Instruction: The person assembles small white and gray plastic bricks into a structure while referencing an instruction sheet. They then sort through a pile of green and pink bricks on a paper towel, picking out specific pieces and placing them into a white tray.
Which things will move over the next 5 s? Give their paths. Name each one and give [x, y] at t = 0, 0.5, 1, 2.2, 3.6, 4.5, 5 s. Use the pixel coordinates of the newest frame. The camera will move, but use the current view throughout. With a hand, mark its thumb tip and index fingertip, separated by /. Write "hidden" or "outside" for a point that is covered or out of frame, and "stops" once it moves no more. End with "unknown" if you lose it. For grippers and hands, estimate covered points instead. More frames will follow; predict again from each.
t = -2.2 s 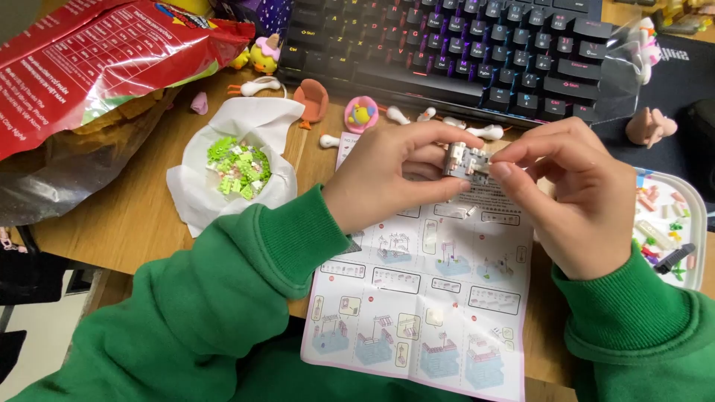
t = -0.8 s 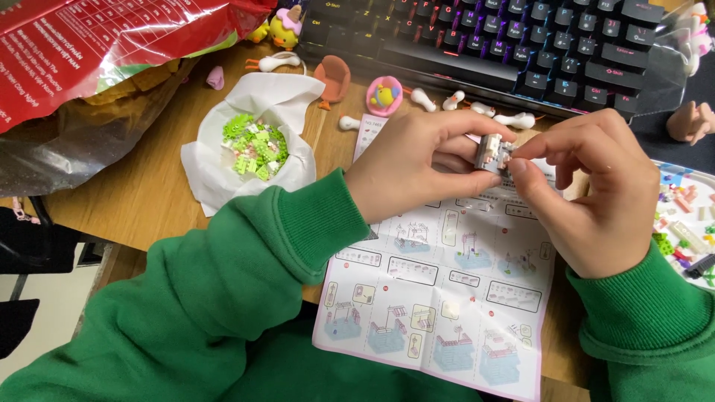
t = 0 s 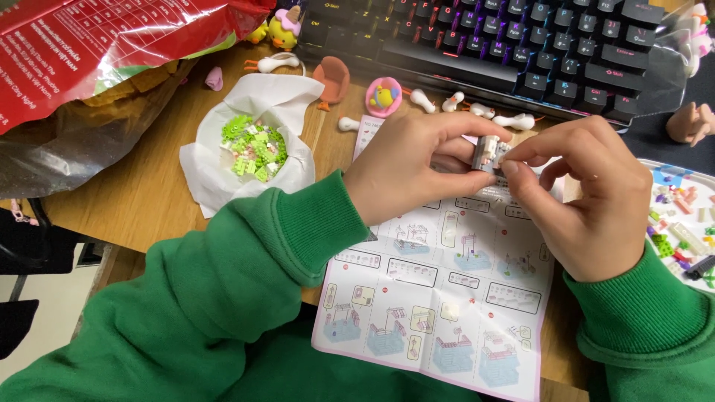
white and gray brick structure: [492, 156] [489, 155] [489, 155] [487, 156] [508, 144] [501, 142] [502, 144]
left hand: [486, 175]/[510, 140] [484, 176]/[507, 141] [485, 175]/[508, 142] [484, 176]/[502, 139] [504, 152]/[520, 129] [495, 154]/[512, 134] [495, 156]/[512, 137]
right hand: [510, 158]/[514, 164] [507, 163]/[506, 165] [510, 160]/[509, 167] [506, 160]/[509, 169] [538, 150]/[566, 105] [509, 163]/[516, 125] [510, 166]/[520, 125]

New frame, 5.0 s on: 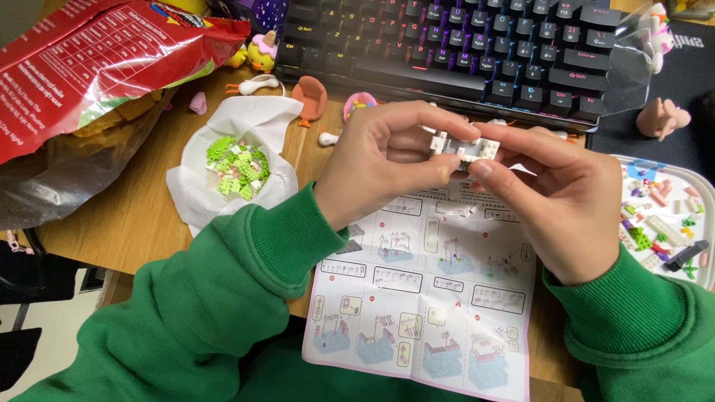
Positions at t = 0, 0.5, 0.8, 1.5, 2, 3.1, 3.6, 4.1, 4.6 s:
left hand: [457, 160]/[471, 141] [462, 157]/[461, 140] [465, 159]/[465, 155] [468, 155]/[473, 150] [460, 157]/[471, 156] [456, 165]/[465, 164] [464, 161]/[462, 149] [464, 165]/[464, 160] [463, 171]/[461, 164]
right hand: [475, 168]/[483, 129] [477, 163]/[477, 129] [483, 163]/[479, 131] [488, 159]/[485, 128] [485, 163]/[482, 129] [486, 163]/[481, 132] [483, 169]/[479, 133] [483, 170]/[479, 135] [478, 178]/[476, 135]

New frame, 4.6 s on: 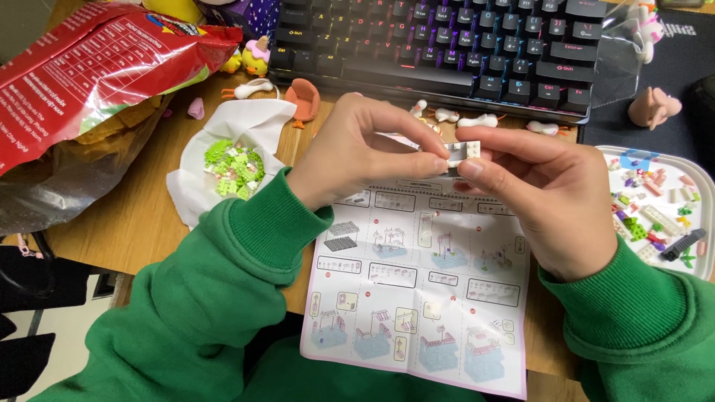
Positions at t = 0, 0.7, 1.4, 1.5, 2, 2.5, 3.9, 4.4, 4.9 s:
white and gray brick structure: [457, 154] [453, 157] [452, 158] [451, 159] [450, 160] [450, 160] [457, 150] [444, 144] [440, 141]
left hand: [447, 164]/[445, 158] [446, 167]/[442, 161] [444, 169]/[441, 162] [446, 172]/[443, 165] [442, 173]/[440, 165] [444, 171]/[442, 164] [450, 170]/[459, 124] [444, 153]/[448, 131] [444, 154]/[449, 129]
right hand: [464, 171]/[462, 130] [458, 171]/[457, 136] [457, 174]/[455, 137] [455, 178]/[453, 140] [455, 177]/[452, 139] [455, 177]/[452, 139] [485, 147]/[470, 137] [469, 158]/[465, 126] [464, 159]/[464, 128]

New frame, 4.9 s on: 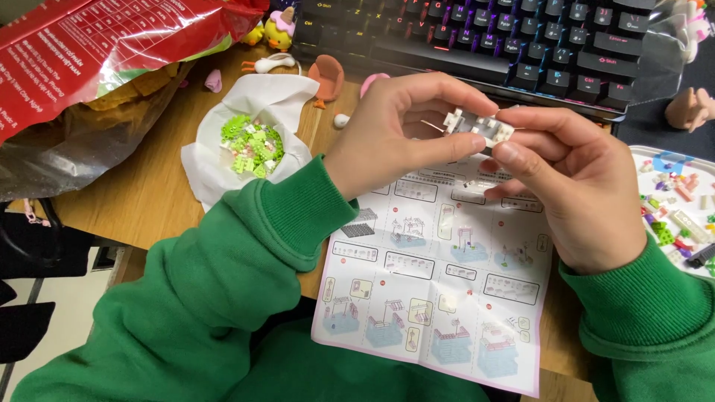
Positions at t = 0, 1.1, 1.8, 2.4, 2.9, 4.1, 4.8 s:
white and gray brick structure: [478, 128] [461, 96] [459, 95] [481, 135] [491, 173] [475, 149] [466, 119]
tiny white brick: hidden [473, 186] [481, 201] [534, 157] [499, 168] [488, 159] [474, 176]
left hand: [486, 141]/[493, 115] [463, 103]/[471, 80] [459, 105]/[466, 79] [478, 156]/[492, 113] [488, 190]/[503, 149] [480, 161]/[515, 115] [473, 131]/[490, 83]
right hand: [500, 149]/[501, 117] [481, 191]/[473, 171] [493, 209]/[490, 193] [547, 153]/[553, 146] [515, 164]/[510, 158] [495, 165]/[499, 144] [506, 142]/[508, 117]

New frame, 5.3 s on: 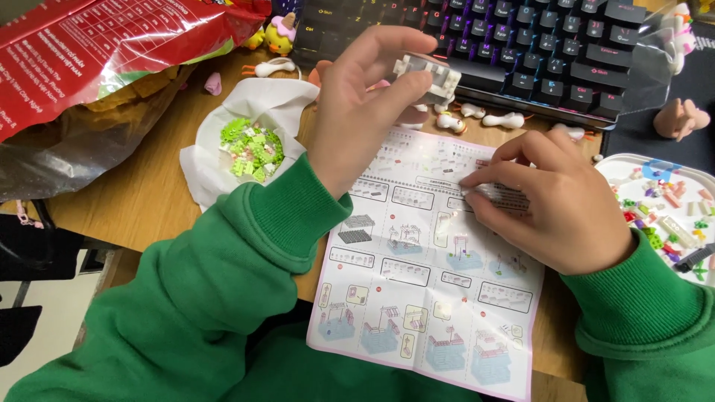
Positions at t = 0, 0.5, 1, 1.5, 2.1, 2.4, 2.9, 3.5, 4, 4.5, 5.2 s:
white and gray brick structure: [428, 78] [432, 84] [455, 104] [479, 152] [478, 153] [474, 153] [491, 138] [493, 144] [494, 153] [491, 163] [491, 150]
tiny white brick: [465, 191] [465, 194] [501, 157] [492, 153] [492, 154] [487, 154] hidden hidden hidden hidden hidden
left hand: [428, 75]/[429, 48] [433, 79]/[434, 64] [458, 120]/[463, 86] [481, 166]/[500, 136] [484, 168]/[497, 140] [482, 168]/[496, 140] [488, 155]/[497, 119] [491, 161]/[500, 128] [494, 170]/[507, 137] [495, 171]/[509, 148] [504, 164]/[516, 124]
right hand: [470, 200]/[466, 184] [468, 200]/[472, 187] [505, 157]/[511, 155] [506, 148]/[515, 141] [502, 147]/[511, 143] [498, 148]/[508, 145] [543, 134]/[543, 112] [500, 168]/[521, 128] [520, 153]/[523, 130] [521, 160]/[524, 136] [535, 151]/[527, 114]

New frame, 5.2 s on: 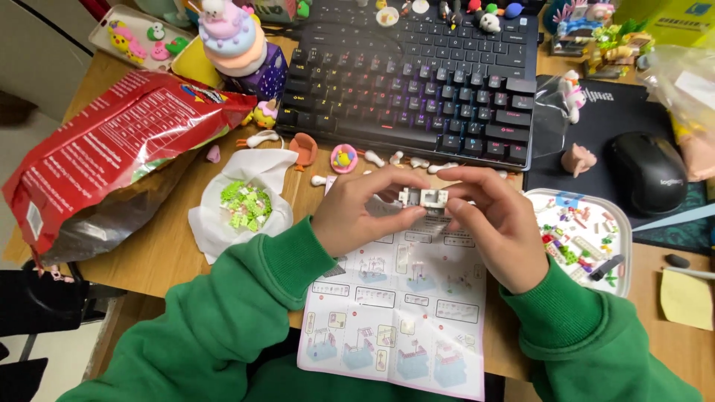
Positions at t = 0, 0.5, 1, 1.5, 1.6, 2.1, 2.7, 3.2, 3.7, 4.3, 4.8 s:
white and gray brick structure: [423, 200] [417, 208] [416, 218] [407, 219] [388, 226] [357, 229] [357, 229] [357, 229] [357, 229] hidden hidden
left hand: [425, 214]/[430, 185] [414, 224]/[418, 193] [360, 216]/[376, 192] [361, 289]/[368, 274] [359, 288]/[367, 274] [357, 288]/[366, 281] [385, 310]/[383, 279] [387, 310]/[399, 267] [386, 308]/[399, 269] [407, 273]/[420, 242] [434, 248]/[443, 237]
right hand: [450, 202]/[443, 174] [424, 229]/[426, 191] [418, 237]/[427, 210] [410, 242]/[419, 213] [391, 246]/[397, 217] [430, 257]/[430, 221] [423, 307]/[420, 270] [423, 306]/[421, 257] [581, 257]/[579, 246] [594, 233]/[589, 222] [612, 281]/[608, 266]

